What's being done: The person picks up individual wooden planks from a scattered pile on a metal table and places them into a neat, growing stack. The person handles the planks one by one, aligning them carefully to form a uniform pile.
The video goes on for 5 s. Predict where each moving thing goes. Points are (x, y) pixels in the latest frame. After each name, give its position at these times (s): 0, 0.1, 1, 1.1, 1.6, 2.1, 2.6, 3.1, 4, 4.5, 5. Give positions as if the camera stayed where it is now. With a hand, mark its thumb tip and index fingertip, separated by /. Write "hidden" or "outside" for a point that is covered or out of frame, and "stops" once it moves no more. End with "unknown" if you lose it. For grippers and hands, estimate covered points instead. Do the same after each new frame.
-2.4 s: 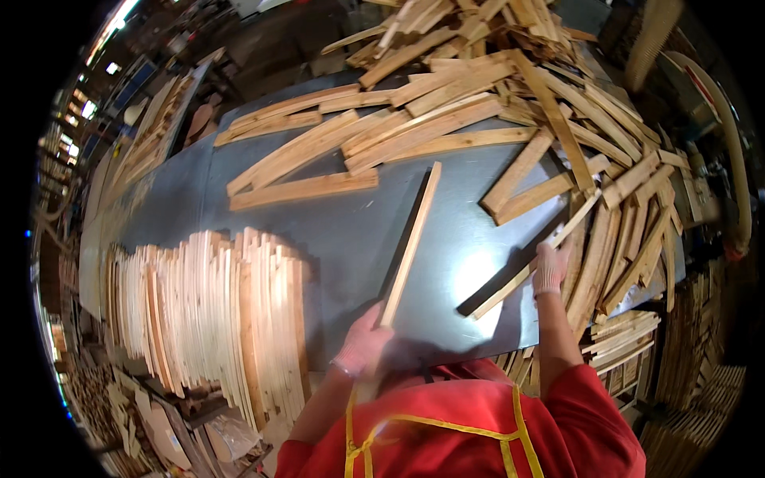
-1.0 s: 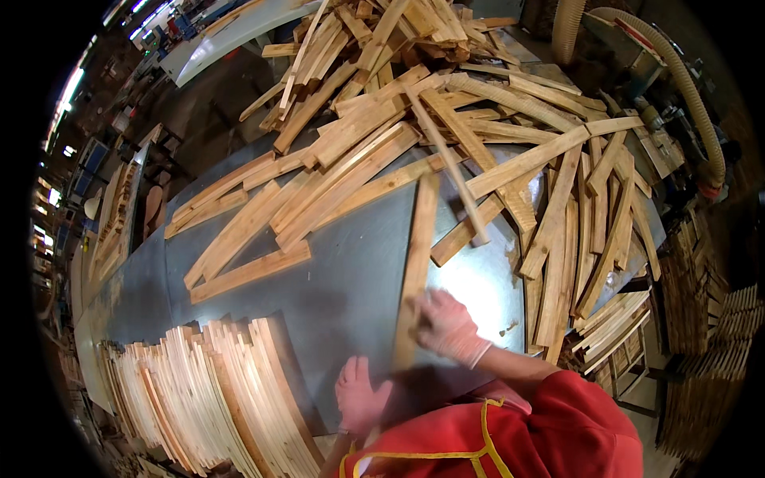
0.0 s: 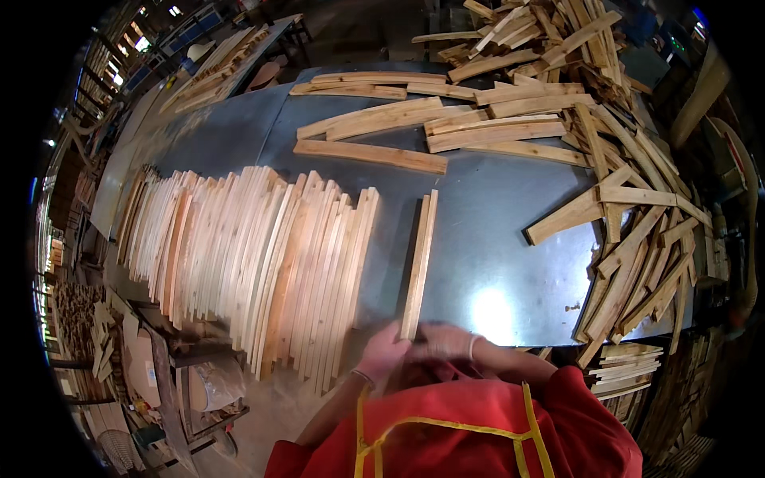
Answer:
pale wooden plank: (414, 268) (410, 271) (352, 276) (352, 276) (352, 276) hidden hidden hidden hidden hidden hidden
reddish wooden plank: (423, 265) (420, 269) (364, 280) (364, 280) (364, 280) hidden hidden hidden hidden hidden hidden
yellowish wooden plank: (578, 208) (578, 208) (578, 208) (572, 205) (499, 244) (375, 301) (364, 295) (374, 283) hidden hidden hidden
orange-brown wooden plank: (371, 154) (371, 154) (371, 154) (371, 154) (371, 154) (371, 154) (371, 154) (349, 158) (380, 277) (379, 262) (379, 262)
knotty yellow plank: (526, 149) (526, 149) (526, 149) (526, 149) (526, 149) (526, 149) (526, 149) (526, 149) (526, 149) (526, 149) (442, 204)
brown wooden plank: (639, 196) (639, 196) (639, 196) (639, 196) (639, 196) (639, 196) (639, 196) (639, 196) (639, 196) (488, 165) (455, 192)
orange-tinted plank: hidden hidden hidden hidden hidden hidden (296, 278) (289, 269) (256, 265) (255, 276) (255, 276)
left hand: (411, 342)/(406, 322) (404, 349)/(395, 326) (480, 312)/(480, 279) (487, 309)/(488, 275) (466, 317)/(450, 288) (366, 398)/(354, 390) (325, 389)/(338, 373) (289, 352)/(271, 326) (286, 313)/(255, 293) (360, 334)/(355, 318) (362, 340)/(357, 316)
right hand: (413, 344)/(413, 319) (410, 302)/(421, 291) (553, 260)/(550, 256) (551, 234)/(544, 227) (490, 277)/(474, 257) (372, 308)/(372, 291) (380, 291)/(381, 267) (411, 173)/(410, 154) (383, 352)/(377, 330) (510, 183)/(507, 159) (463, 229)/(464, 202)

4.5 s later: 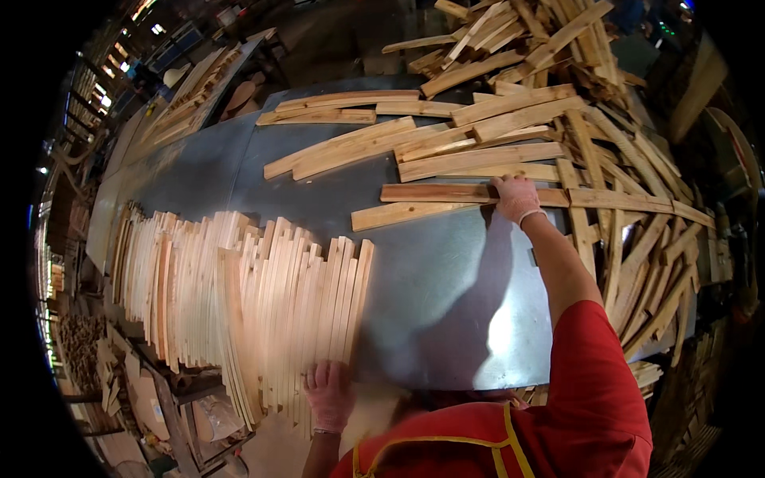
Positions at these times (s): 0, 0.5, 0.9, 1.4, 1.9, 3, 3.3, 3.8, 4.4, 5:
knotty yellow plank: (418, 212) (420, 245) (362, 312) (351, 321) hidden hidden hidden hidden hidden hidden
brown wooden plank: (472, 194) (430, 241) (374, 322) (374, 329) (374, 329) hidden hidden hidden hidden hidden
light wooden plank: hidden (667, 252) (667, 252) (667, 252) (561, 160) (461, 296) (415, 282) (383, 320) hidden hidden
tan wooden plank: hidden (579, 253) (579, 253) (579, 253) (579, 253) (461, 307) (432, 289) (395, 316) hidden hidden
wide wooden plank: hidden hidden hidden hidden (644, 240) (644, 240) (636, 238) (539, 320) (398, 327) (389, 327)
pale wooden plank: hidden hidden hidden hidden hidden hidden hidden hidden (609, 250) (537, 223)
left hand: (346, 379)/(338, 367) (349, 384)/(341, 364) (374, 374)/(356, 350) (393, 370)/(382, 340) (450, 371)/(445, 339) (422, 378)/(407, 349) (434, 363)/(424, 346) (385, 394)/(367, 371) (396, 391)/(384, 371) (386, 390)/(383, 376)
right hand: (499, 208)/(494, 180) (445, 273)/(446, 238) (377, 397)/(373, 366) (532, 297)/(536, 281) (551, 216)/(561, 192) (456, 302)/(453, 291) (588, 224)/(610, 219) (509, 345)/(519, 324) (478, 263)/(484, 242) (532, 236)/(532, 210)

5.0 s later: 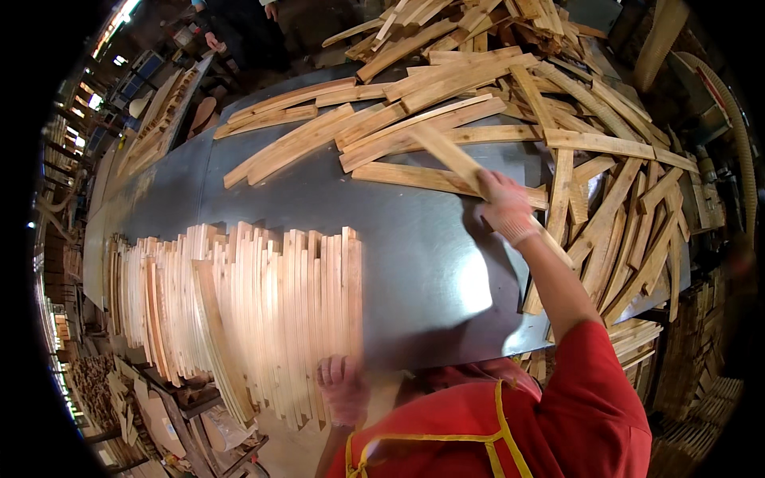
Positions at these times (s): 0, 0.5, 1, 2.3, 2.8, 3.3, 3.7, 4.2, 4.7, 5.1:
knotty wooden plank: (442, 180) (393, 282) (362, 307) hidden hidden hidden hidden hidden hidden hidden
pale wooden plank: (484, 185) (415, 273) (374, 307) hidden hidden hidden hidden hidden hidden hidden
few wooden planks: hidden hidden hidden (408, 315) (376, 360) (373, 333) (387, 328) (363, 340) (373, 339) (364, 333)
blond wooden plank: hidden hidden hidden hidden hidden hidden (338, 294) (293, 343) (291, 320) (286, 315)
left hand: (358, 374)/(352, 359) (370, 375)/(354, 355) (379, 372)/(360, 349) (421, 387)/(410, 370) (335, 415)/(323, 410) (397, 385)/(380, 373) (352, 345)/(340, 335) (380, 345)/(364, 340) (300, 341)/(282, 334) (299, 347)/(274, 334)
right hand: (486, 200)/(481, 173) (402, 297)/(422, 255) (526, 219)/(545, 203) (425, 275)/(425, 267) (391, 323)/(394, 289) (382, 223)/(371, 205) (380, 219)/(373, 191) (369, 263)/(343, 257) (389, 355)/(409, 309) (458, 216)/(448, 188)

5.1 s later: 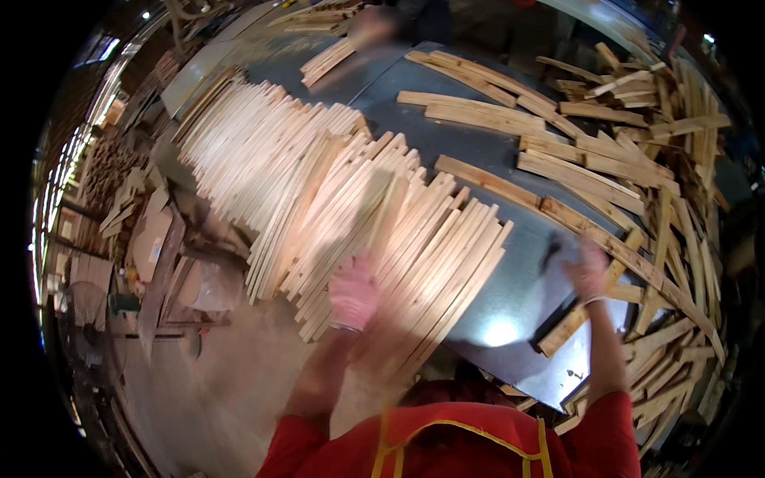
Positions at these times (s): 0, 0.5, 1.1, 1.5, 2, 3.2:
blond wooden plank: (380, 239) (305, 217) (295, 237) stops
brownish wooden plank: (601, 235) (551, 235) hidden hidden hidden hidden
bundle of wooden planks: hidden hidden (455, 297) (466, 299) (508, 243) (437, 302)
left hand: (372, 274)/(360, 246) (303, 272)/(288, 248) (384, 374)/(377, 366) (428, 294)/(403, 284) (492, 257)/(451, 219) (352, 369)/(354, 369)
right hand: (569, 264)/(578, 238) (562, 271)/(567, 260) (504, 295)/(518, 280) (509, 285)/(518, 273) (553, 254)/(565, 228) (464, 335)/(484, 305)

